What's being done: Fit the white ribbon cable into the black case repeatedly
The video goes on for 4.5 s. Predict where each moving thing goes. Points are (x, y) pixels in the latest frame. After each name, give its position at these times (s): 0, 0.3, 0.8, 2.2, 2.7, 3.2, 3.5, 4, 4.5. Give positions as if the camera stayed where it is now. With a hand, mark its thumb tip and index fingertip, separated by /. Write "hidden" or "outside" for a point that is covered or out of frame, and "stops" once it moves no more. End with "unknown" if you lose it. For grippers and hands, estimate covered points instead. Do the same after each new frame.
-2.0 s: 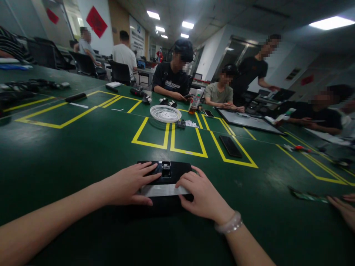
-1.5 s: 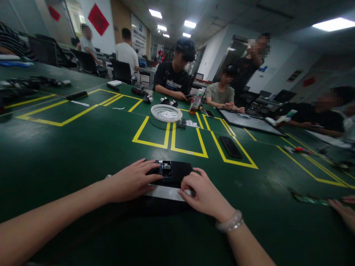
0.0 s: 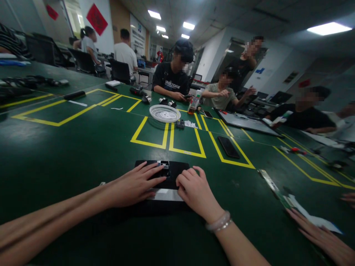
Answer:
white ribbon cable: (160, 195) (160, 195) (163, 196) hidden (72, 148) (141, 187) (135, 194) (130, 192) (129, 197)
glossy black case: (165, 185) (165, 186) (167, 186) hidden (36, 135) (36, 135) (32, 134) (59, 132) (149, 164)
left hand: (153, 194)/(166, 180) (155, 199)/(169, 182) (155, 219)/(171, 186) unknown
right hand: (182, 185)/(179, 187) (181, 186)/(179, 188) (184, 183)/(180, 185) (181, 185)/(174, 185) (180, 185)/(170, 173) (182, 187)/(171, 181) (173, 195)/(168, 182) (173, 195)/(167, 183) (174, 202)/(165, 190)

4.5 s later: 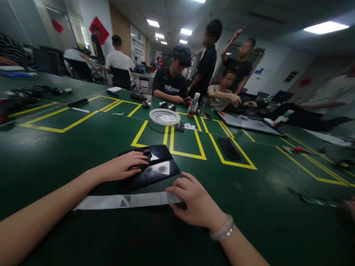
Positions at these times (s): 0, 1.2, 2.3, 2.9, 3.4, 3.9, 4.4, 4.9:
white ribbon cable: (130, 200) (155, 205) (126, 157) (69, 137) (67, 134) (75, 150) (152, 186) (135, 197)
glossy black case: (149, 167) (162, 191) (129, 150) (55, 135) (40, 136) (44, 140) (44, 140) (45, 135)
left hand: (140, 170)/(147, 165) (151, 212)/(165, 191) (129, 164)/(131, 146) (81, 139)/(66, 135) (73, 140)/(56, 142) (113, 144)/(118, 141) (145, 182)/(153, 175) (76, 138)/(47, 135)
right hand: (174, 204)/(165, 193) (172, 205)/(184, 196) (176, 188)/(182, 192) (176, 193)/(182, 198) (175, 195)/(181, 199) (175, 193)/(170, 180) (179, 190)/(170, 187) (171, 198)/(166, 188)

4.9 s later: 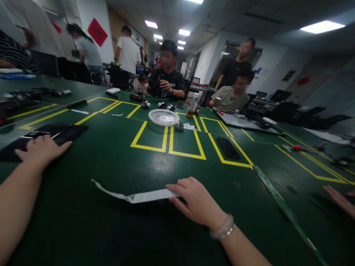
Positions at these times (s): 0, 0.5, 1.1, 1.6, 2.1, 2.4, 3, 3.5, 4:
white ribbon cable: (135, 198) (132, 196) (133, 205) (144, 197) (140, 196) (149, 186) (151, 186) (122, 153) (65, 135)
glossy black case: (44, 137) (93, 154) (155, 175) (157, 178) (157, 177) (157, 177) (157, 178) (124, 144) (43, 136)
right hand: (171, 198)/(166, 188) (172, 201)/(164, 187) (171, 213)/(164, 210) (174, 198)/(168, 194) (175, 195)/(168, 190) (176, 191)/(170, 187) (175, 189)/(171, 184) (176, 189)/(170, 185) (174, 194)/(170, 185)

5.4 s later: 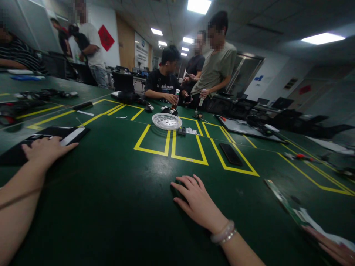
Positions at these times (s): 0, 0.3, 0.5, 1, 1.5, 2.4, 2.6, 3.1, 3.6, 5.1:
white ribbon cable: (68, 139) (79, 141) (92, 142) (108, 146) (151, 193) (170, 155) (184, 148) (206, 160) (206, 150) (154, 195)
glossy black case: (45, 140) (62, 139) (78, 140) (95, 143) (95, 143) (97, 142) (97, 142) (135, 154) (164, 190) (163, 188)
left hand: (80, 142)/(60, 140) (90, 143)/(74, 138) (100, 145)/(89, 139) (111, 147)/(104, 146) (149, 196)/(148, 188) (105, 143)/(95, 134) (111, 147)/(100, 136) (136, 171)/(138, 152) (153, 213)/(168, 188) (154, 218)/(168, 180)
right hand: (177, 198)/(171, 185) (181, 195)/(171, 184) (181, 195)/(172, 184) (180, 196)/(172, 185) (171, 206)/(165, 187) (192, 173)/(189, 164) (204, 166)/(199, 165) (205, 169)/(203, 170) (200, 169)/(201, 161) (174, 206)/(173, 204)

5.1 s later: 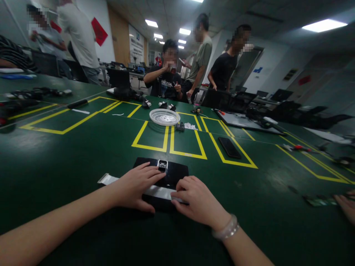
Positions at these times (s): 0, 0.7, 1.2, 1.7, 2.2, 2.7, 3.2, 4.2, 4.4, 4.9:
white ribbon cable: (153, 191) (130, 161) (77, 138) (74, 138) (123, 153) (147, 177) (191, 145) (185, 138) (156, 156) (161, 194)
glossy black case: (161, 183) (138, 152) (58, 138) (52, 139) (55, 144) (55, 144) (52, 139) (165, 190) (162, 187) (162, 187)
left hand: (153, 213)/(166, 175) (138, 171)/(141, 150) (89, 139)/(72, 135) (87, 140)/(66, 141) (126, 155)/(129, 146) (144, 177)/(152, 163) (84, 143)/(69, 151) (155, 218)/(168, 190) (156, 209)/(166, 204) (155, 201)/(157, 199)
right hand: (174, 200)/(172, 199) (178, 190)/(171, 185) (177, 193)/(171, 189) (176, 193)/(170, 189) (177, 193)/(169, 180) (174, 194)/(170, 178) (201, 161)/(198, 155) (188, 173)/(185, 161) (179, 191)/(174, 176) (175, 209)/(171, 201)

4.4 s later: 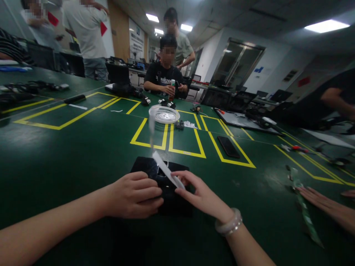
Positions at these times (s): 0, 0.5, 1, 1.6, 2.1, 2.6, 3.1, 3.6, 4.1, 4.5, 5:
white ribbon cable: (155, 154) (160, 192) (152, 190) (111, 142) (79, 137) (96, 137) (154, 186) (147, 159) (199, 148) (202, 151) (176, 131)
glossy black case: (162, 186) (162, 186) (162, 184) (113, 136) (65, 133) (63, 137) (63, 137) (63, 137) (67, 135) (122, 142) (162, 184)
left hand: (153, 207)/(164, 202) (153, 199)/(155, 197) (152, 215)/(167, 178) (121, 149)/(118, 134) (93, 138)/(78, 131) (101, 141)/(96, 131) (145, 188)/(161, 177) (138, 159)/(144, 148) (91, 141)/(84, 138) (127, 155)/(124, 136) (154, 209)/(166, 178)
right hand: (177, 189)/(172, 174) (173, 207)/(169, 199) (173, 195)/(171, 192) (179, 182)/(178, 184) (177, 185)/(176, 185) (177, 185)/(176, 184) (172, 194)/(170, 190) (181, 179)/(181, 179) (204, 158)/(203, 157) (205, 158)/(205, 157) (193, 166)/(191, 159)

